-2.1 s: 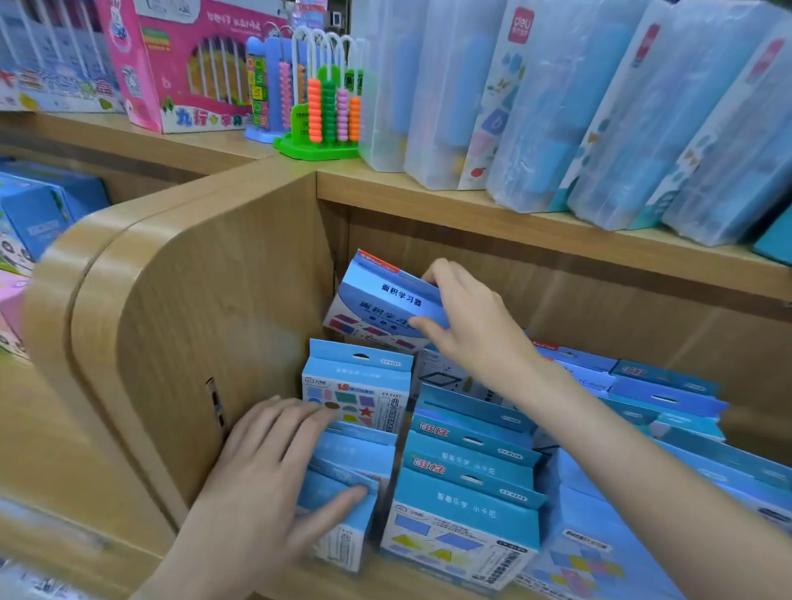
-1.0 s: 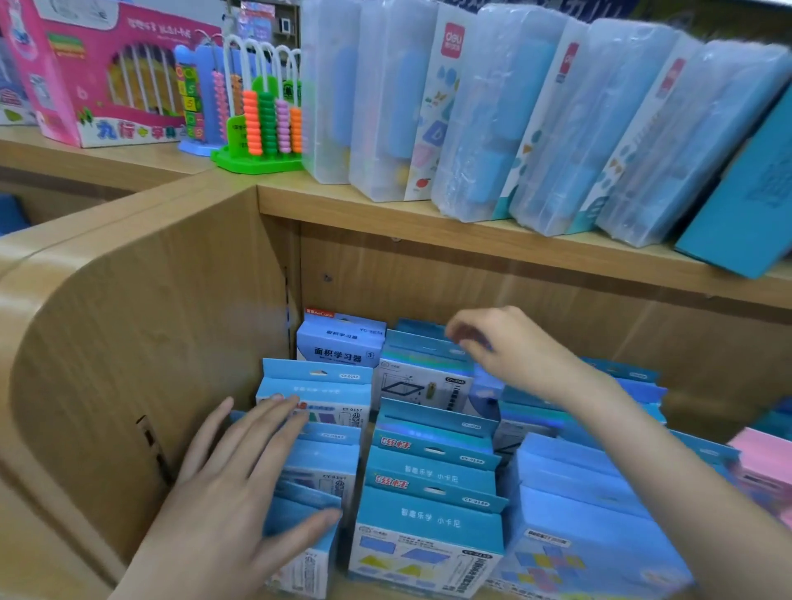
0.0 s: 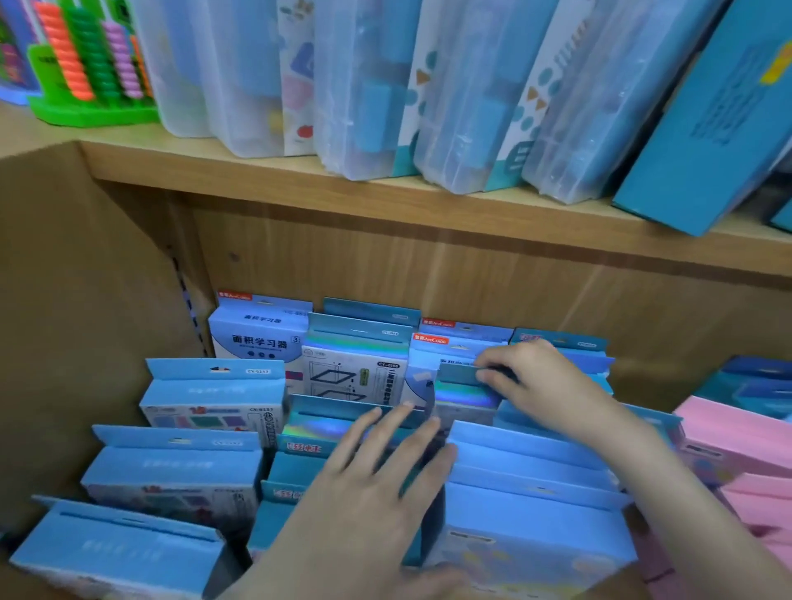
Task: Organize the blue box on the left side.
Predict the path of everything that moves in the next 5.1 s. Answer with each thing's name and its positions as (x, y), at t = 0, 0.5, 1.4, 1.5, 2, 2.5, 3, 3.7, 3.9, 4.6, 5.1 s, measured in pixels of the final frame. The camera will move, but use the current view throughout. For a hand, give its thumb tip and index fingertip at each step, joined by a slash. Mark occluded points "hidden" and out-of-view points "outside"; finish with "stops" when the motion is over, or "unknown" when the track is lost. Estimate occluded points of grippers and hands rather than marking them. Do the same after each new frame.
periwinkle area-learning box with red label: (257, 332) (257, 332) (257, 332) (257, 332) (257, 332) (250, 327) (225, 298) (491, 348) (504, 363) (457, 419) (457, 419)
teal box with parallelogram diagrams: (470, 393) (474, 362) (366, 374) (371, 370) (359, 370) (346, 378) stops
row of teal boxes with blue and yellow shapes: (297, 476) (297, 476) (339, 529) (337, 531) (336, 544) (344, 518) (344, 527) stops
blue cube-net box with bear: (532, 538) (532, 538) (532, 538) (532, 538) (532, 538) (532, 538) (532, 538) (532, 538) (532, 538) (532, 538) (494, 539)
blue cube-net box with bear: (526, 455) (526, 455) (526, 455) (526, 455) (526, 455) (526, 455) (526, 455) (526, 455) (526, 455) (526, 455) (497, 474)
left hand: (474, 551)/(433, 460) (454, 541)/(432, 465) (325, 480)/(331, 394) (316, 520)/(313, 450) (309, 576)/(303, 502) (309, 548)/(309, 479) (293, 512)/(300, 459) (358, 489)/(352, 421) (376, 517)/(376, 438) (382, 505)/(366, 444) (413, 583)/(414, 506)
right hand: (472, 367)/(480, 384) (514, 306)/(506, 317) (364, 317)/(360, 320) (371, 314)/(367, 314) (367, 301)/(362, 303) (294, 315)/(294, 311) (292, 263)/(286, 253) (569, 318)/(560, 315) (567, 329)/(561, 331) (553, 364)/(538, 357) outside/(527, 465)

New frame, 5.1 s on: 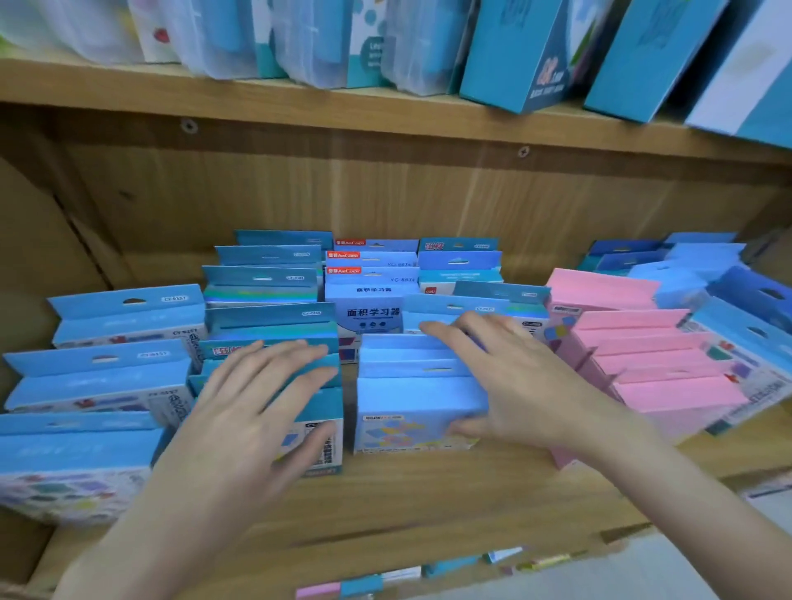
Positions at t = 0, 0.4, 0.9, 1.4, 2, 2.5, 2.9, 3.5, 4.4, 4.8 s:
light blue geometric shapes box: (445, 309) (445, 309) (445, 309) (445, 309) (457, 322) (384, 246) (236, 165) (113, 189) (129, 269) (156, 268)
light blue geometric shapes box: (99, 380) (99, 380) (99, 380) (99, 380) (99, 380) (99, 380) (99, 380) (117, 436) (66, 377) (66, 377)
light blue geometric shapes box: (74, 468) (74, 468) (74, 468) (74, 468) (74, 468) (74, 468) (135, 469) (117, 489) (101, 465) (40, 455)
blue cube-net box with bear: (418, 411) (438, 450) (455, 461) (449, 452) (452, 443) stops
blue cube-net box with bear: (408, 350) (419, 382) (446, 387) (439, 382) stops
left hand: (332, 419)/(331, 371) (338, 428)/(343, 385) (416, 485)/(400, 448) (411, 495)/(365, 432) (343, 434)/(335, 403) (143, 420)/(166, 380) (112, 496)/(89, 408) (147, 505)/(112, 411) (148, 502)/(128, 365) (140, 471)/(121, 335)
right hand: (444, 442)/(426, 332) (468, 470)/(430, 357) (479, 473)/(467, 416) (469, 458)/(460, 400) (476, 310)/(467, 301) (415, 185)/(408, 180) (299, 74)/(288, 67) (165, 140)/(158, 131) (165, 234)/(157, 238) (213, 222)/(194, 217)

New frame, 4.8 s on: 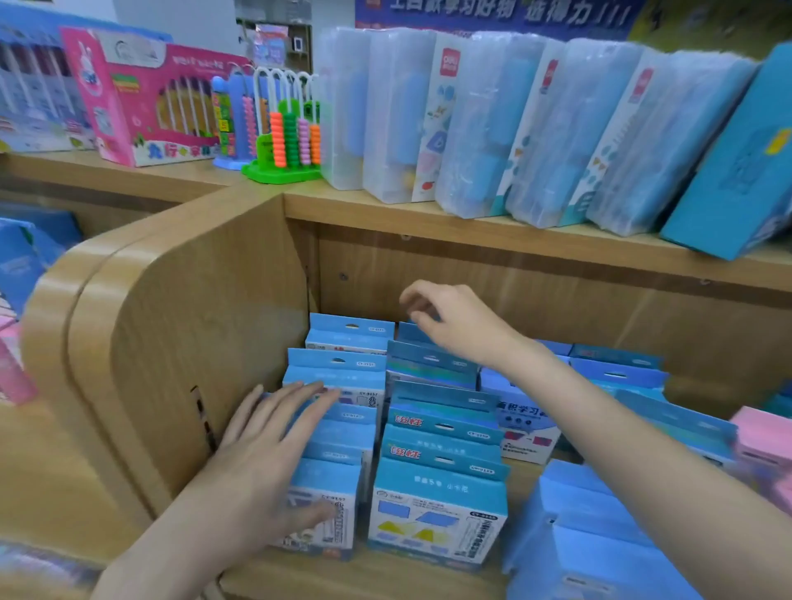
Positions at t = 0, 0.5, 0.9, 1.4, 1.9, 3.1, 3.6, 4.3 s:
teal box with parallelogram diagrams: (681, 424) (681, 424) (685, 453) (719, 430) (705, 422) (542, 391) (437, 383) (437, 383)
row of teal boxes with blue and yellow shapes: (439, 485) (439, 485) (439, 485) (439, 485) (439, 485) (456, 509) (451, 521) (447, 513)
left hand: (341, 512)/(339, 389) (417, 475)/(414, 402) (551, 470)/(551, 426) (559, 452)/(549, 439) (467, 423)/(456, 405) (480, 582)/(447, 458) (466, 548)/(482, 420) (458, 540)/(489, 393)
right hand: (413, 310)/(397, 303) (626, 360)/(613, 354) (688, 426)/(701, 436) (712, 380)/(718, 382) (701, 378)/(690, 379) (556, 339)/(541, 340) (483, 368)/(470, 369) outside/(589, 451)

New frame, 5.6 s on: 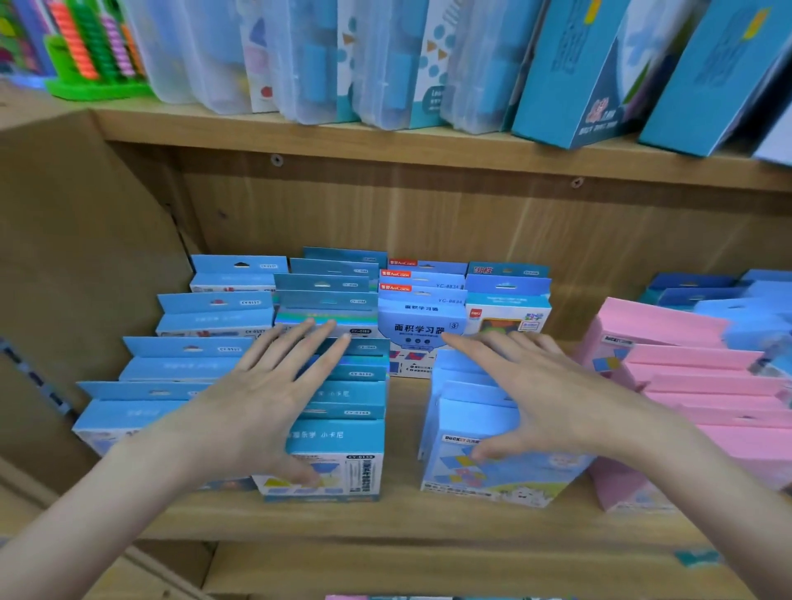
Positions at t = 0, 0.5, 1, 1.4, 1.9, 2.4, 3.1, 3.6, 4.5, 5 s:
blue cube-net box with bear: (468, 371) (476, 371) (495, 380) stops
blue and white box with green circle: (506, 309) (506, 309) (506, 309) (508, 320) (511, 325) (519, 330) (510, 328) (536, 306) (516, 311) (516, 311)
teal box with red lettering: (507, 270) (507, 270) (507, 270) (499, 269) (493, 270) (507, 281) (490, 284) (517, 252) (511, 271) (511, 271)
left hand: (335, 475)/(349, 329) (349, 474)/(361, 332) (362, 375)/(365, 324) (475, 310)/(450, 290) (586, 362)/(528, 324) (571, 323)/(523, 315) (502, 290)/(482, 298) (421, 304)/(428, 272) (407, 279)/(406, 258) (401, 328)/(391, 313)
right hand: (461, 453)/(436, 324) (468, 459)/(453, 327) (520, 386)/(503, 300) (534, 316)/(516, 267) (522, 324)/(504, 273) (536, 335)/(519, 303) (517, 338)/(499, 280) (542, 311)/(531, 255) (441, 335)/(430, 284) (584, 407)/(518, 347)

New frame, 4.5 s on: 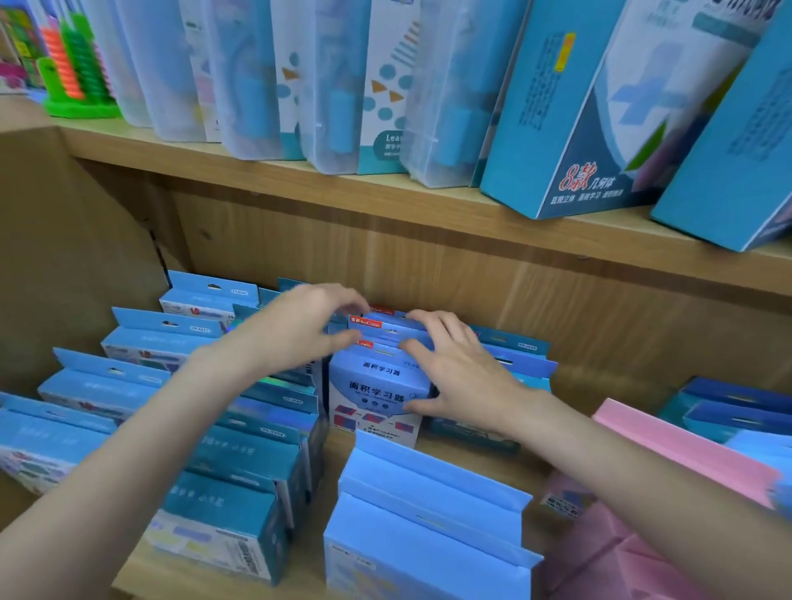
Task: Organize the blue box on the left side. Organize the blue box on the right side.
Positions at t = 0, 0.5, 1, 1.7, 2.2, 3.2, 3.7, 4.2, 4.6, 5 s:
light blue geometric shapes box: hidden hidden outside outside outside (325, 570) outside outside (11, 503) (37, 492)
light blue geometric shapes box: (101, 387) (101, 387) (101, 387) (101, 387) (101, 387) (101, 387) (101, 387) (101, 387) (112, 370) (124, 358)
blue cube-net box with bear: (427, 557) (427, 557) (486, 582) (489, 565) stops
blue cube-net box with bear: (433, 482) (433, 482) (476, 475) (510, 474) stops
left hand: (364, 333)/(372, 308) (301, 402)/(313, 375) outside/(460, 482) outside/(642, 533) outside (66, 523)/(71, 458) outside (84, 552)/outside (86, 557)/(35, 438) (91, 568)/(47, 473)
right hand: (396, 402)/(400, 340) (475, 583)/(429, 460) outside/(492, 479) outside outside (333, 324)/(362, 238) outside outside/(23, 425) (135, 387)/(166, 372) (141, 319)/(167, 328)

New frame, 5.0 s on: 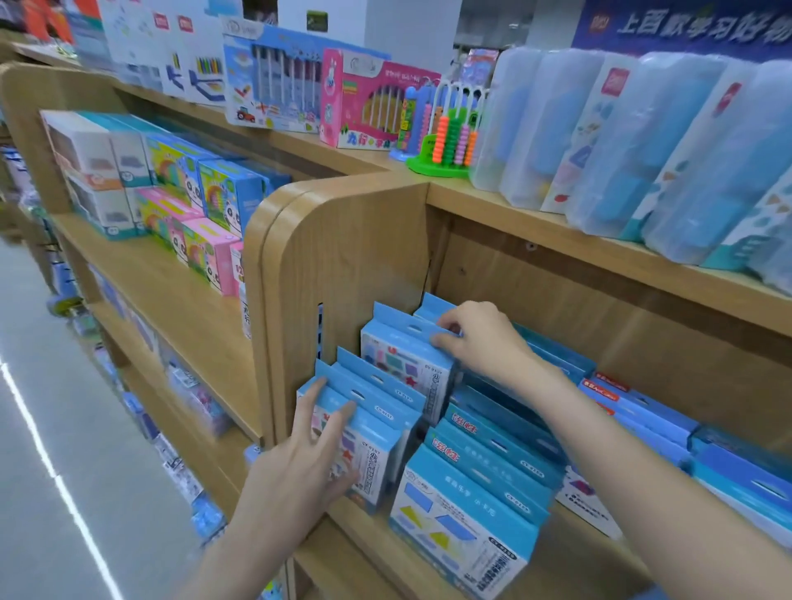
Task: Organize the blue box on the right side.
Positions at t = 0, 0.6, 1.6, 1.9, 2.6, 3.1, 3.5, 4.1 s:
light blue geometric shapes box: (351, 439) (351, 440) (354, 433) (367, 422) (367, 412) stops
light blue geometric shapes box: (424, 338) (424, 338) (438, 326) (439, 334) (446, 336) stops
light blue geometric shapes box: (408, 356) (390, 370) (412, 352) stops
left hand: (356, 513)/(349, 426) (359, 505)/(349, 423) (366, 504)/(355, 418) (377, 492)/(371, 407) (543, 467)/(542, 431) outside outside outside
right hand: (432, 331)/(445, 344) (408, 363)/(416, 375) (467, 295)/(464, 293) (462, 332)/(458, 336) outside outside outside outside

